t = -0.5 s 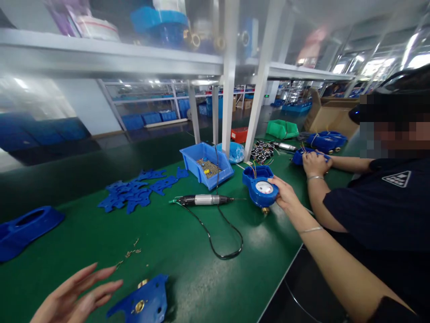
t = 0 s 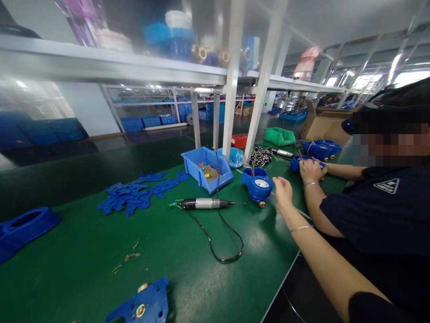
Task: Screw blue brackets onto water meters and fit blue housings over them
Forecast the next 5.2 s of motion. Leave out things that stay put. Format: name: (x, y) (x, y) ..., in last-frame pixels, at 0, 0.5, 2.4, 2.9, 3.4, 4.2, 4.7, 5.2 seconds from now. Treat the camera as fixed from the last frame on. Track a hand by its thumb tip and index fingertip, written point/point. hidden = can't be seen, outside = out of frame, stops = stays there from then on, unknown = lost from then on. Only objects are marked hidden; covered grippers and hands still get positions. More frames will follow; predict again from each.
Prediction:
blue meter housing: (26, 231) (26, 231) (8, 235) outside (79, 296) outside outside outside
right hand: (271, 176)/(273, 175) outside/(51, 315) outside outside (98, 223)/(102, 231) outside outside outside

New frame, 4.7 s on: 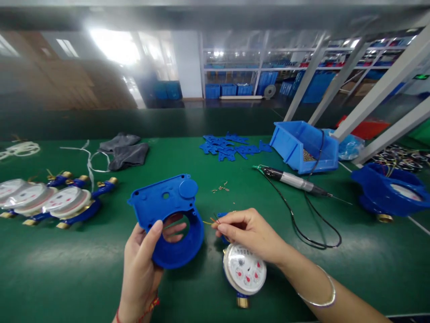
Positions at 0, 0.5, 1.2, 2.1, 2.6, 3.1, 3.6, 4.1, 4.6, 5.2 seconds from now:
blue meter housing: (168, 219) (168, 232) (168, 247) (166, 243) (167, 250) (173, 248) (185, 250) (241, 263) (248, 265) (252, 260)
left hand: (164, 218)/(164, 209) (170, 247)/(165, 233) (183, 271)/(169, 259) (179, 267)/(170, 256) (187, 273)/(172, 260) (195, 272)/(175, 268) (221, 281)/(183, 278) (227, 285)/(235, 281) (229, 256)/(237, 236) (240, 230)/(245, 228)
right hand: (217, 229)/(211, 232) (212, 238)/(204, 233) (207, 242)/(200, 243) (202, 241)/(196, 238) (206, 240)/(200, 243) (206, 240)/(200, 243) (217, 242)/(218, 235) (268, 208)/(230, 235) (262, 214)/(230, 226) (268, 210)/(237, 219)

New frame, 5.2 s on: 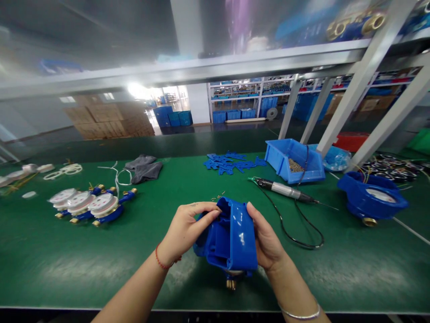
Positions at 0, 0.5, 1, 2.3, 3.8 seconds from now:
blue meter housing: (228, 236) (223, 244) hidden (219, 239) (219, 230)
water meter with white dial: (232, 275) (232, 275) (226, 249) (219, 249) (224, 252)
right hand: (242, 202)/(222, 211) (258, 204)/(243, 204) (225, 236)/(225, 216) (240, 229)/(247, 219) (228, 212)/(227, 211)

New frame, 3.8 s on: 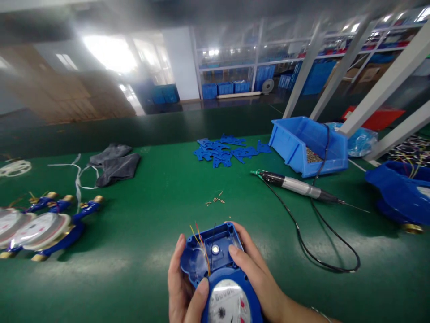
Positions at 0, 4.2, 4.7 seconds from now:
left hand: (194, 271)/(180, 242) outside outside

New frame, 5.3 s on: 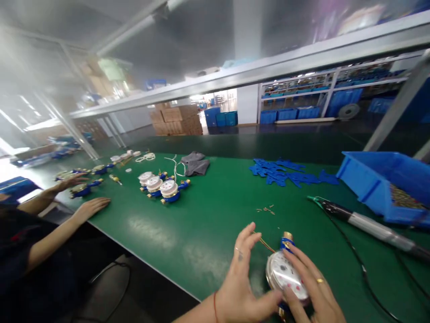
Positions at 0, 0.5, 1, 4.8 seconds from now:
water meter with white dial: (286, 275) (289, 280) (340, 299) (355, 295)
water meter with white dial: (169, 190) (173, 206) (177, 226) hidden
right hand: (286, 286)/(284, 255) (282, 287)/(286, 257) (340, 314)/(339, 276) (306, 202)/(306, 198)

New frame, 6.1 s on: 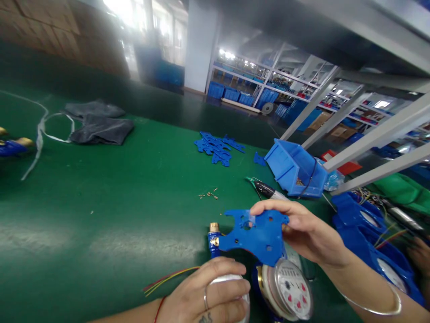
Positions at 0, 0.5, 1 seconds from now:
water meter with white dial: (227, 296) (226, 282) (229, 279)
flat blue bracket: (255, 235) (220, 237) (221, 239)
left hand: outside/(250, 312) (229, 321)/(250, 303) (227, 315)/(252, 301)
right hand: (278, 216)/(255, 217) (228, 242)/(217, 231) (225, 240)/(213, 230)

